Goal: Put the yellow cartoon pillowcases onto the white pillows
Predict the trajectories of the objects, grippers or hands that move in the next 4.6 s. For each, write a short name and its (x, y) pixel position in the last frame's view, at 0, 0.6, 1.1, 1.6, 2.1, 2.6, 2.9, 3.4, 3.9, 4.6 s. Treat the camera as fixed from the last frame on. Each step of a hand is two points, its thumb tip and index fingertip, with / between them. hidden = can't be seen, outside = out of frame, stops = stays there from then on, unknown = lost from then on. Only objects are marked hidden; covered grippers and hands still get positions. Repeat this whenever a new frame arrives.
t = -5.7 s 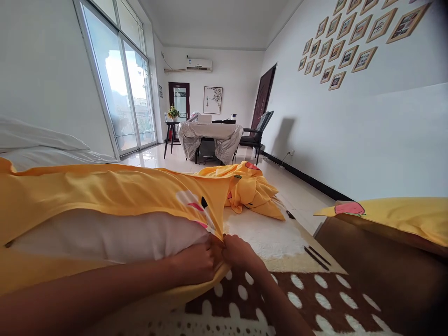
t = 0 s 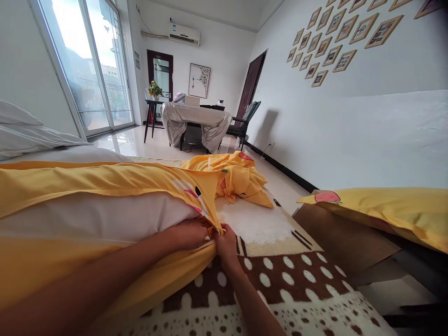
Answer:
yellow cartoon pillowcase: (112, 181) (114, 181) (114, 181) (120, 180) (124, 180) (118, 180) stops
left hand: (208, 236)/(215, 234) (210, 236)/(212, 237) (212, 238)/(214, 235) (209, 238)/(213, 239) (214, 231)/(220, 235) (211, 232)/(218, 232) (211, 233)/(219, 232) (219, 233)/(215, 232) (217, 234)/(216, 235) (220, 238)/(217, 241)

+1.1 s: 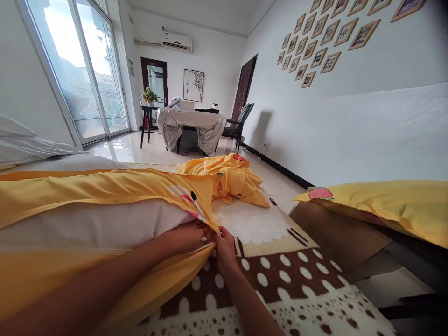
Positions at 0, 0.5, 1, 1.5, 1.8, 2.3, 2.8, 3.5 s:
yellow cartoon pillowcase: (109, 189) (114, 188) (118, 188) (112, 188) stops

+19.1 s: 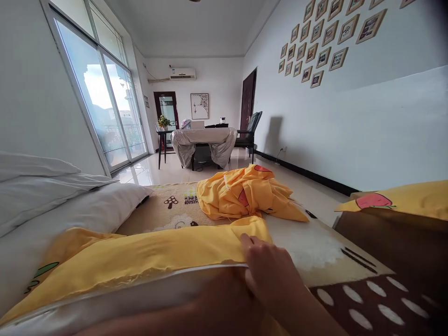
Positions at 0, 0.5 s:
yellow cartoon pillowcase: (150, 256) (170, 249)
white pillow: (140, 297) (156, 286)
left hand: (262, 320)/(260, 297) (249, 270)/(250, 251)
right hand: (262, 263)/(245, 254) (252, 249)/(243, 235)

